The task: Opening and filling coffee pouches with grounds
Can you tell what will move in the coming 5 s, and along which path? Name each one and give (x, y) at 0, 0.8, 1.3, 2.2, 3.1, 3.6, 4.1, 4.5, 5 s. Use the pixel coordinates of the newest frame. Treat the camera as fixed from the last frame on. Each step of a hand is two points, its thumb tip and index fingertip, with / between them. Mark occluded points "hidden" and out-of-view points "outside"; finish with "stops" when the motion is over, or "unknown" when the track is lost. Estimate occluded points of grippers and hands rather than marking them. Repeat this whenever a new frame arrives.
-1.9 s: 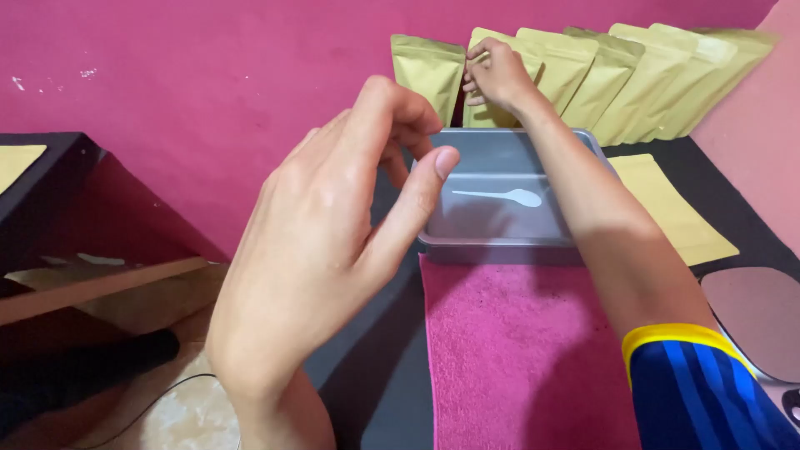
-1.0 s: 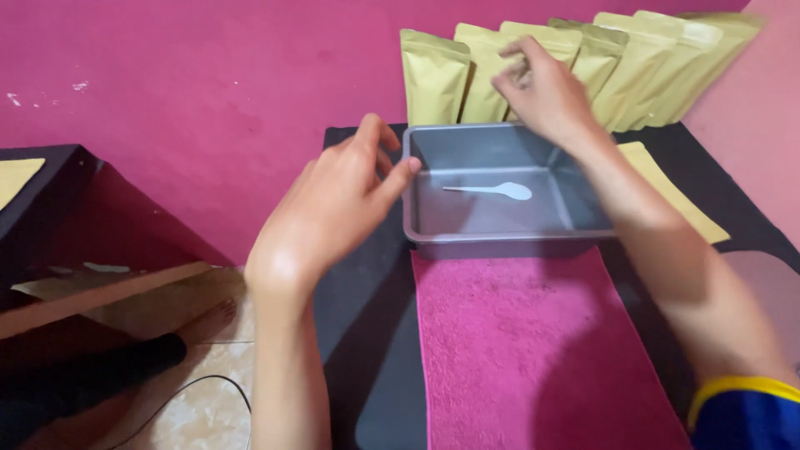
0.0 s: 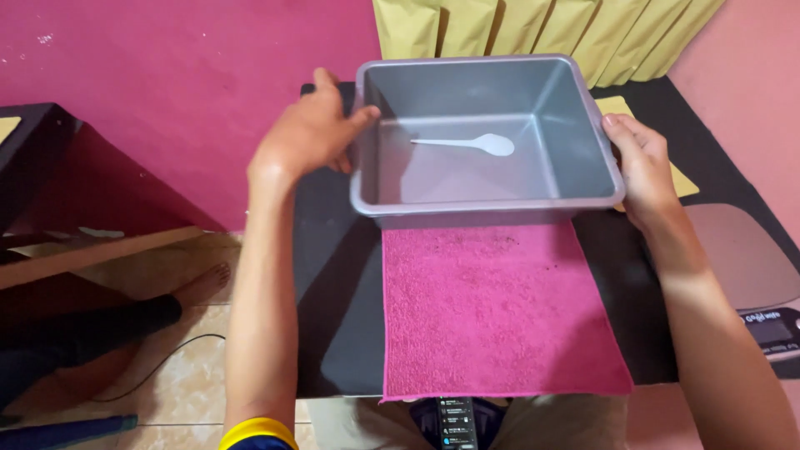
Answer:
gray plastic tub: (482, 140) (486, 218) (502, 252) (502, 256) (503, 259) (506, 258) (503, 258) (506, 260) (496, 266)
left hand: (376, 115)/(335, 95) (384, 157)/(355, 150) (371, 149)/(355, 155) (396, 184)/(382, 170) (466, 178)/(449, 158) (469, 178)/(451, 170) (466, 177)/(440, 175) (470, 178)/(451, 165) (469, 185)/(453, 168)
right hand: (607, 119)/(593, 130) (573, 144)/(573, 147) (566, 163)/(562, 169) (572, 147)/(564, 145) (569, 158)/(585, 166) (571, 160)/(579, 155) (578, 152)/(610, 129) (576, 159)/(597, 141) (578, 160)/(590, 151)

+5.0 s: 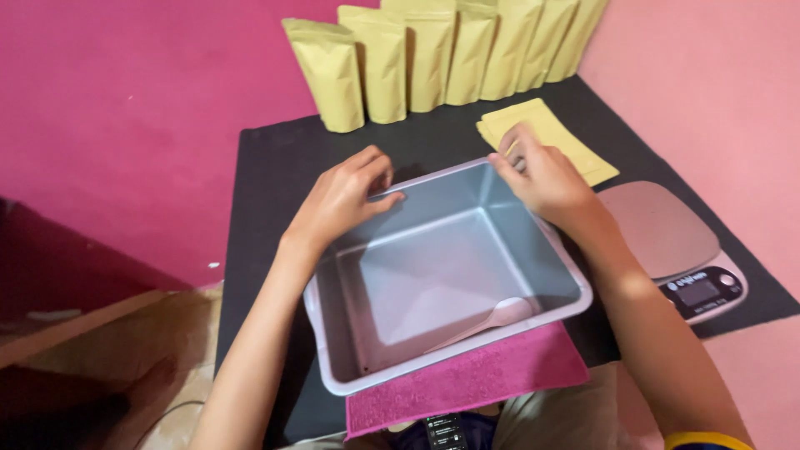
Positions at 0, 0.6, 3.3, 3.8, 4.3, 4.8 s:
gray plastic tub: (440, 275) (434, 285) (444, 258) stops
yellow coffee pouch: (578, 37) (578, 37) hidden (212, 198) (223, 297) (244, 310)
left hand: (399, 203)/(380, 189) (402, 200)/(388, 176) (309, 310)/(286, 292) (290, 347)/(305, 333) (375, 393)/(347, 397) (354, 371)/(337, 378)

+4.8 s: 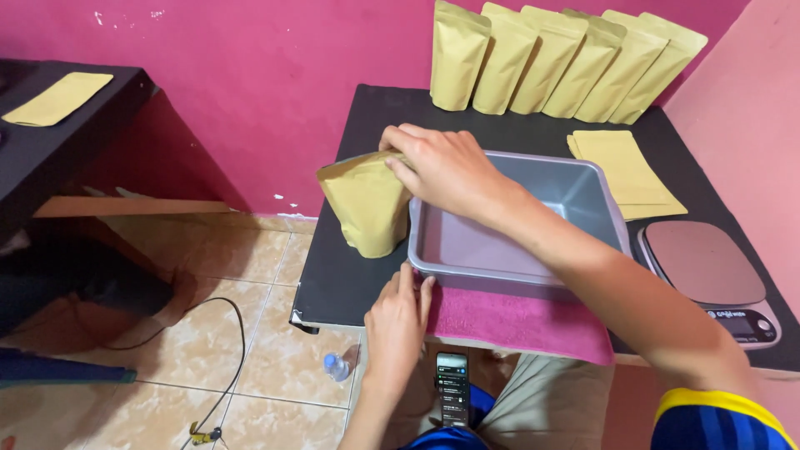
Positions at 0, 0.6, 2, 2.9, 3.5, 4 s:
yellow coffee pouch: (368, 204) (386, 202) (389, 196) (385, 206) stops
left hand: (431, 281)/(413, 283) (381, 182)/(375, 176) (371, 169)/(373, 162) (370, 185)/(375, 180) (379, 190)/(375, 180) (380, 180)/(383, 182)
right hand: (391, 159)/(394, 155) (402, 157)/(402, 158) (389, 154)/(398, 184) (383, 155)/(398, 180) (387, 173)/(403, 190) (391, 166)/(398, 183)

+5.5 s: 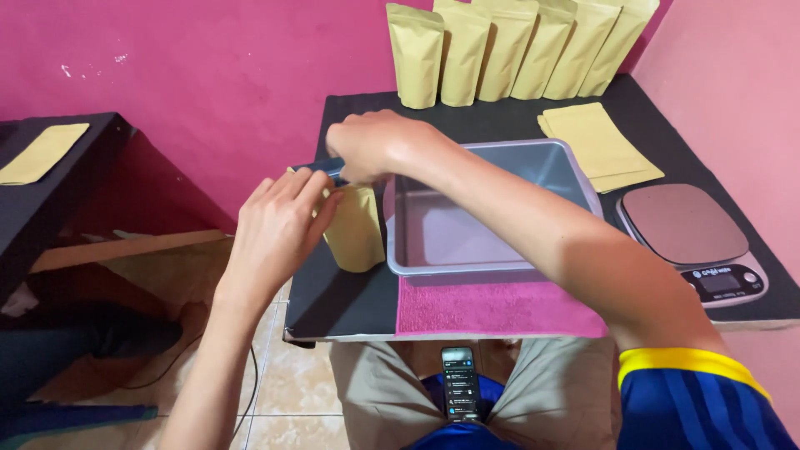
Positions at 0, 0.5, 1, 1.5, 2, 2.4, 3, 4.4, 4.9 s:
yellow coffee pouch: (350, 219) (329, 211) (327, 212) (338, 219) (320, 233) (467, 205) (566, 190) (567, 135) (554, 132)
left hand: (335, 198)/(323, 196) (373, 216)/(293, 176) (381, 249)/(299, 195) (373, 247)/(310, 208) (354, 255)/(284, 231) (498, 294)/(434, 212) (569, 219)/(500, 118) (500, 180)/(487, 144) (494, 187)/(471, 154)
right hand: (346, 172)/(356, 167) (320, 174)/(330, 168) (319, 178)/(337, 189) (333, 179)/(333, 171) (414, 223)/(395, 193) (448, 332)/(473, 236) (610, 279)/(615, 205) (616, 154)/(589, 104) (585, 151)/(573, 83)

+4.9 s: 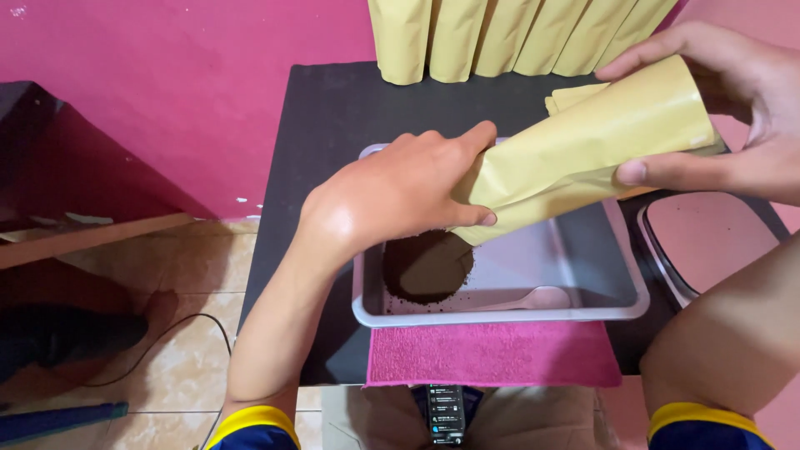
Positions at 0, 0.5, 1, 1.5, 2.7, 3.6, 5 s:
yellow coffee pouch: (581, 150) (570, 151) (566, 150) (556, 130) (506, 134) (511, 165) (498, 164)
left hand: (491, 223)/(461, 175) (483, 222)/(459, 172) (480, 221)/(458, 173) (484, 232)/(449, 177) (541, 185)/(497, 32) (549, 229)/(510, 72) (533, 203)/(509, 48)
right hand: (623, 180)/(613, 76) (609, 177)/(595, 76) (608, 173)/(593, 75) (590, 145)/(593, 12) (539, 133)/outside (520, 226)/(568, 40) (498, 205)/(504, 43)

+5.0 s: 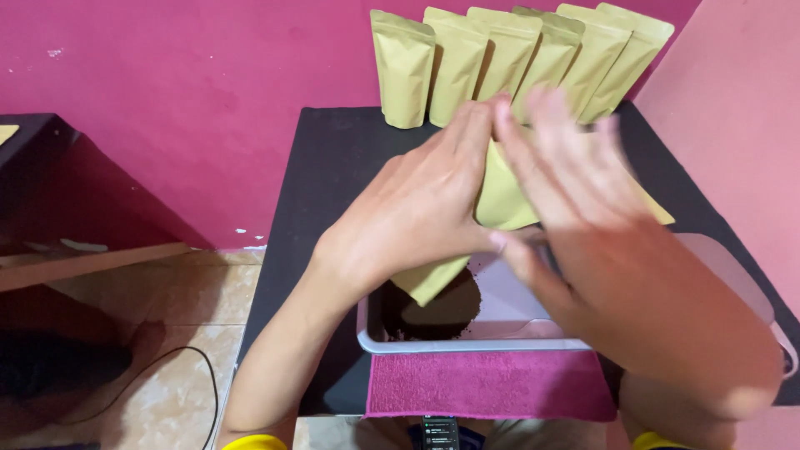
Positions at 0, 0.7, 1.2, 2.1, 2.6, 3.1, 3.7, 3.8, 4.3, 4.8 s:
yellow coffee pouch: (500, 200) (511, 175) (504, 205) (521, 201) (524, 219) (511, 221) (521, 205) (519, 203) (522, 201) (551, 168)
left hand: (531, 234)/(509, 106) (554, 219)/(531, 69) (518, 225)/(509, 143) (517, 215)/(505, 169) (519, 212)/(508, 174) (519, 212)/(494, 181) (515, 183)/(537, 135) (502, 182)/(532, 127) (528, 165)/(534, 131) (462, 212)/(461, 174)
right hand: (501, 234)/(508, 103) (533, 196)/(557, 112) (573, 195)/(540, 153) (562, 218)/(548, 200) (547, 217)/(563, 205) (549, 209)/(565, 206) (563, 180)/(565, 170) (561, 181)/(562, 166) (564, 176)/(589, 131) (620, 145)/(635, 130)

